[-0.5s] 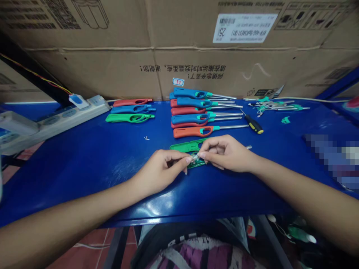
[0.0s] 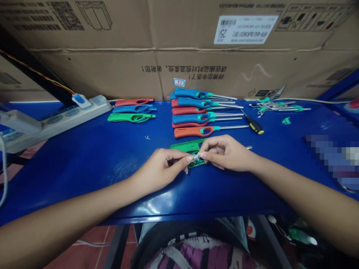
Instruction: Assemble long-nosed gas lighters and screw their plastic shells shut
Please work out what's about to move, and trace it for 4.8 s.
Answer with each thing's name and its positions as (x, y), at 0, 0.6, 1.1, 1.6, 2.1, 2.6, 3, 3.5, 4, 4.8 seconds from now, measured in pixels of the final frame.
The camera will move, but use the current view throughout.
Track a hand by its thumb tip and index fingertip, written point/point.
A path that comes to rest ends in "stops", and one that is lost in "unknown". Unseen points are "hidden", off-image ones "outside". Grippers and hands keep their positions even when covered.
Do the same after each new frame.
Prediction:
green long-nosed lighter body: (196, 162) (194, 160) (194, 161) (188, 164) (189, 164) (194, 162) stops
green shell cover half: (188, 146) (188, 146) (188, 146) (188, 146) (188, 146) (188, 146) (188, 146) (188, 146) (188, 146) (197, 150)
left hand: (193, 159)/(190, 173) (183, 163)/(183, 165) (183, 168)/(184, 168) (183, 169)/(185, 168) (184, 168)/(186, 167) (184, 168)/(186, 165) (190, 173)/(195, 166) (191, 175)/(201, 167) (190, 175)/(200, 166) (185, 162)/(191, 148)
right hand: (197, 161)/(202, 159) (201, 145)/(201, 147) (200, 155)/(194, 154) (204, 172)/(190, 167) (208, 168)/(192, 163) (213, 166)/(209, 163) (214, 163)/(208, 164) (212, 162)/(208, 164) (211, 155)/(206, 157) (207, 147)/(200, 142)

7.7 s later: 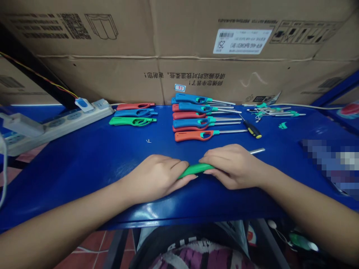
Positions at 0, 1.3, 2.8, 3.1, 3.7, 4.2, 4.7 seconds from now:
green long-nosed lighter body: (196, 170) (193, 150) (195, 164) (195, 160) (202, 161) (195, 167) (194, 169)
green shell cover half: (195, 168) (192, 148) (194, 163) (194, 160) (200, 160) (194, 166) (193, 168)
black and yellow screwdriver: (252, 129) (252, 129) (252, 129) (242, 128) (263, 118) (185, 141) (177, 144)
left hand: (195, 179)/(182, 174) (180, 156)/(175, 153) (188, 171)/(191, 156) (187, 171)/(186, 157) (182, 169)/(189, 157) (187, 176)/(191, 164) (187, 178)/(191, 167)
right hand: (207, 172)/(202, 167) (214, 150)/(212, 148) (214, 165)/(222, 161) (236, 125)/(233, 125) (261, 122)/(262, 123) (189, 145)/(176, 141) (182, 147)/(171, 142)

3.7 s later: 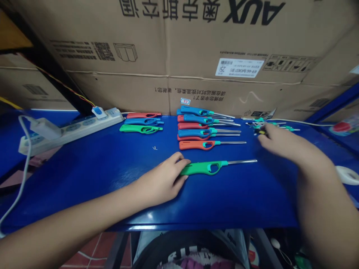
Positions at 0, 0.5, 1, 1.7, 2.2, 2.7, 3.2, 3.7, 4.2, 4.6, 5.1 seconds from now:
green long-nosed lighter body: (204, 168) (198, 174) (197, 175) (210, 170) stops
green shell cover half: (203, 167) (197, 173) (196, 175) (208, 169) stops
black and yellow screwdriver: (260, 132) (189, 150) (181, 152) (228, 135) (222, 140) (225, 139) (222, 142) (222, 141) (221, 141) (222, 141) (225, 149)
small metal screw: (155, 148) (155, 148) (155, 148) (191, 152) (190, 159) (189, 160) (189, 164) (189, 164) (188, 164) (189, 164) (193, 174)
left hand: (186, 175)/(192, 165) (190, 181)/(194, 171) (191, 184)/(194, 174) (191, 161)/(191, 151) (187, 166)/(197, 165) (189, 163)/(192, 150) (190, 166)/(193, 150) (191, 167)/(195, 153) (190, 167)/(194, 153) (190, 167)/(195, 152) (192, 175)/(199, 162)
right hand: (258, 135)/(259, 136) (194, 153)/(182, 149) (187, 154)/(177, 150) (235, 121)/(228, 131) (226, 127)/(220, 136) (230, 124)/(224, 134) (227, 126)/(223, 136) (225, 127)/(220, 136) (225, 128)/(220, 138) (226, 128)/(220, 138) (224, 139)/(217, 139)

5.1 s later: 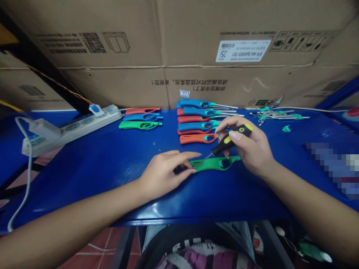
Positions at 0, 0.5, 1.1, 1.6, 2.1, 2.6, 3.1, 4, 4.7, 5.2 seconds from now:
black and yellow screwdriver: (227, 141) (212, 135) (218, 132) (216, 139) (208, 139) (209, 138) (217, 141) (222, 145) (214, 141) (217, 147)
left hand: (194, 170)/(201, 157) (199, 174)/(201, 157) (194, 175)/(203, 159) (196, 176)/(200, 165) (195, 175)/(199, 168) (200, 179)/(202, 170) (202, 180)/(204, 170) (202, 178)/(205, 167) stops
right hand: (227, 131)/(219, 131) (202, 153)/(199, 111) (207, 145)/(213, 113) (203, 153)/(211, 120) (204, 159)/(201, 117) (206, 149)/(200, 120) (215, 143)/(200, 118) (218, 151)/(204, 125) (222, 142)/(203, 120) (208, 161)/(202, 136)

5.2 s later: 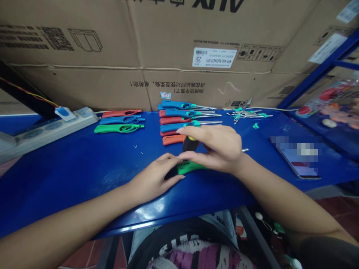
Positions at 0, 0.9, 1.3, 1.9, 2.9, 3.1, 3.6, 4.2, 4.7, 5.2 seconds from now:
green long-nosed lighter body: (192, 167) (194, 166) (195, 165) (195, 165) (196, 165) (191, 168) (186, 169) (197, 162) (195, 161) (195, 161)
black and yellow screwdriver: (190, 145) (179, 151) (190, 145) (184, 149) hidden (194, 150) (197, 149) (258, 93) (248, 109) (239, 122)
left hand: (183, 176)/(187, 164) (183, 177)/(187, 164) (184, 177)/(187, 164) (184, 178)/(186, 166) (184, 176)/(186, 165) (183, 176)/(186, 165) (183, 174)/(185, 167) (180, 173)/(185, 159) (180, 170)/(182, 155) (180, 169)/(181, 160)
right hand: (183, 159)/(176, 136) (191, 150)/(170, 138) (188, 150)/(179, 135) (188, 151)/(176, 136) (188, 149)/(172, 143) (184, 155)/(170, 145) (181, 156)/(170, 141) (252, 94)/(256, 86) (244, 109)/(243, 107) (236, 127)/(231, 121)

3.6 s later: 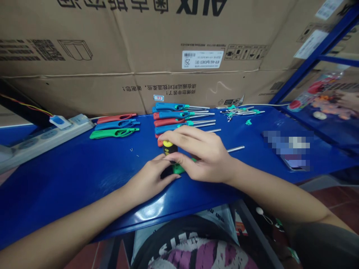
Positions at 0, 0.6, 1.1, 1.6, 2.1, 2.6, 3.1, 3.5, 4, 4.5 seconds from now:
green long-nosed lighter body: (181, 169) (191, 161) (189, 160) (188, 160) (186, 155) (176, 137) stops
green shell cover half: (179, 168) (189, 161) (187, 160) (187, 159) (185, 155) (174, 137) stops
black and yellow screwdriver: (169, 149) (243, 92) (238, 108) (231, 120) stops
green shell half: (113, 133) (113, 133) (113, 133) (113, 133) (113, 133) (113, 133) (113, 133) (115, 133) (119, 123) (174, 170)
green shell half: hidden hidden hidden hidden hidden hidden hidden (116, 135) (119, 125) (174, 173)
left hand: (177, 174)/(179, 167) (175, 173)/(179, 159) (174, 170)/(176, 155) (175, 170)/(175, 160) (171, 163)/(174, 153) (162, 144)/(162, 136) (150, 135)/(150, 126) (121, 138)/(118, 132) (123, 130)/(117, 133) (178, 180)/(178, 171)
right hand: (170, 156)/(159, 143) (238, 93)/(242, 85) (234, 107)/(234, 105) (229, 125)/(224, 120) (221, 153)/(223, 151) (208, 131)/(209, 130) (209, 126)/(207, 124) (205, 130)/(202, 129) (201, 139)/(195, 138) (186, 177)/(185, 175)

